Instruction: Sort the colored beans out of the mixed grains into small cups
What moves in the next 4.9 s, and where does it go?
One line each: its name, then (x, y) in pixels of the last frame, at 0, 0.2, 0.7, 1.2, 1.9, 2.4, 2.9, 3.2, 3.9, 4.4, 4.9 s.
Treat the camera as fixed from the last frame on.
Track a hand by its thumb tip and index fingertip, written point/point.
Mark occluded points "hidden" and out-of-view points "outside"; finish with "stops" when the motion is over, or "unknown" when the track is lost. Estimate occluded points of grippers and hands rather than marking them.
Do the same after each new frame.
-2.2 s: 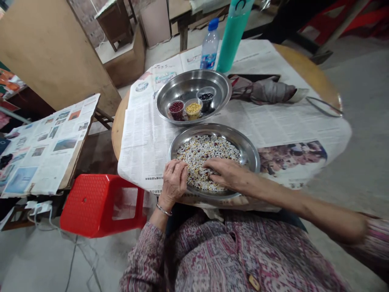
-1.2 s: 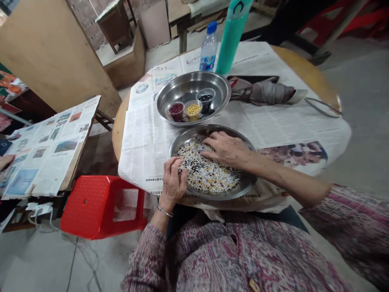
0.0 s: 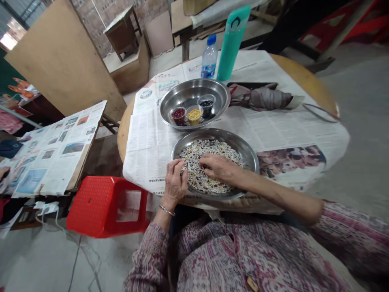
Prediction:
left hand: (185, 171)/(188, 164) (185, 171)/(187, 164) (184, 171)/(187, 165) (184, 170)/(187, 165) (185, 172)/(188, 166) (201, 179)/(199, 161) (190, 153)/(195, 146) (194, 158)/(192, 148) (196, 183)/(196, 170) (200, 172)/(203, 160) (206, 175)/(210, 160)
right hand: (205, 168)/(201, 170) (200, 174)/(196, 178) (222, 163)/(216, 166) (209, 163)/(205, 158) (215, 174)/(209, 176) (215, 173)/(209, 165) (203, 148)/(196, 148) (206, 151)/(202, 145) (229, 178)/(222, 175) (214, 169)/(207, 166) (223, 157)/(214, 157)

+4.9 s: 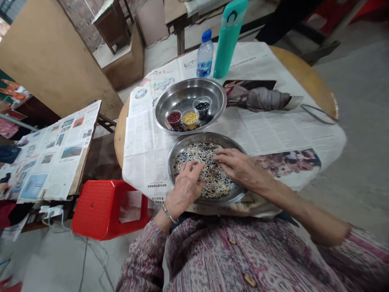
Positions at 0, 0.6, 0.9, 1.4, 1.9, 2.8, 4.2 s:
left hand: (203, 181)/(206, 166) (207, 165)/(211, 162) (200, 177)/(199, 169) (214, 162)/(219, 154) (217, 184)/(218, 175) (192, 172)/(200, 171) (189, 114)/(190, 119)
right hand: (220, 162)/(211, 162) (227, 170)/(222, 171) (229, 170)/(225, 170) (231, 168)/(226, 167) (231, 168)/(226, 168) (235, 169)/(229, 168) (234, 168)/(228, 169)

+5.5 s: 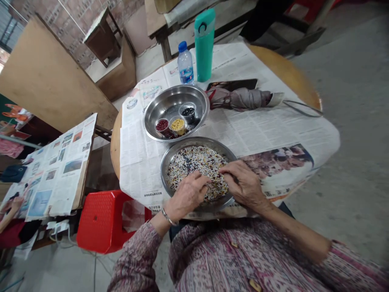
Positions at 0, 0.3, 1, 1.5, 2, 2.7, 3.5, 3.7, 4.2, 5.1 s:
left hand: (207, 186)/(212, 184) (204, 193)/(216, 192) (207, 170)/(213, 170) (204, 171)/(206, 157) (189, 170)/(193, 169) (197, 170)/(203, 168) (195, 172)/(198, 164) (201, 171)/(198, 159) (207, 185)/(215, 187) (195, 175)/(184, 166)

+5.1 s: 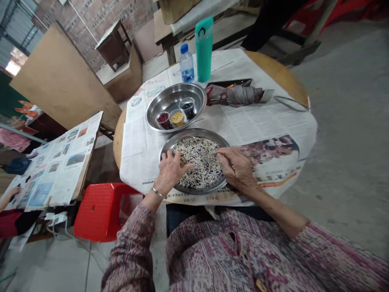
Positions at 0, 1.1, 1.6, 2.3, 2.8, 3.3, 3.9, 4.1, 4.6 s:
left hand: (191, 165)/(181, 156) (190, 159)/(198, 157) (179, 172)/(184, 173) (176, 173)/(179, 176) (176, 173)/(180, 174) (176, 172)/(179, 172) (181, 172)/(183, 172) (178, 172)/(181, 175) (180, 172)/(180, 177)
right hand: (218, 156)/(212, 156) (218, 156)/(213, 157) (211, 160)/(208, 159) (189, 183)/(184, 184) (183, 152)/(182, 151) (191, 183)/(187, 180) (201, 155)/(197, 154) (197, 163)/(195, 160) (192, 176)/(191, 177)

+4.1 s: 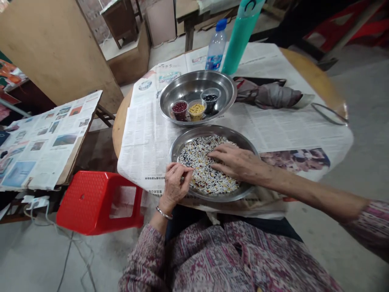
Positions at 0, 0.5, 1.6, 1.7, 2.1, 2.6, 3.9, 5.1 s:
right hand: (211, 163)/(207, 159) (206, 177)/(203, 177) (195, 180)/(194, 180) (206, 174)/(205, 177) (218, 180)/(221, 187) (197, 161)/(195, 153) (208, 155)/(202, 157) (211, 102)/(210, 104)

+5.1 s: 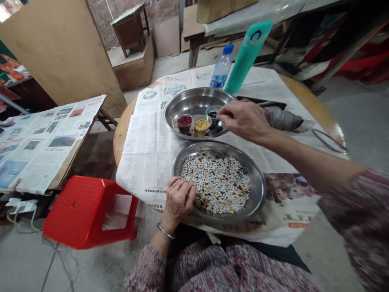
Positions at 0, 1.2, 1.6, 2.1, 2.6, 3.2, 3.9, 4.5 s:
right hand: (218, 119)/(216, 121) (210, 179)/(203, 179) (210, 183)/(204, 183) (202, 168)/(197, 168) (198, 203)/(185, 184) (190, 193)/(179, 176) (190, 187)/(181, 172) (193, 187)/(184, 168)

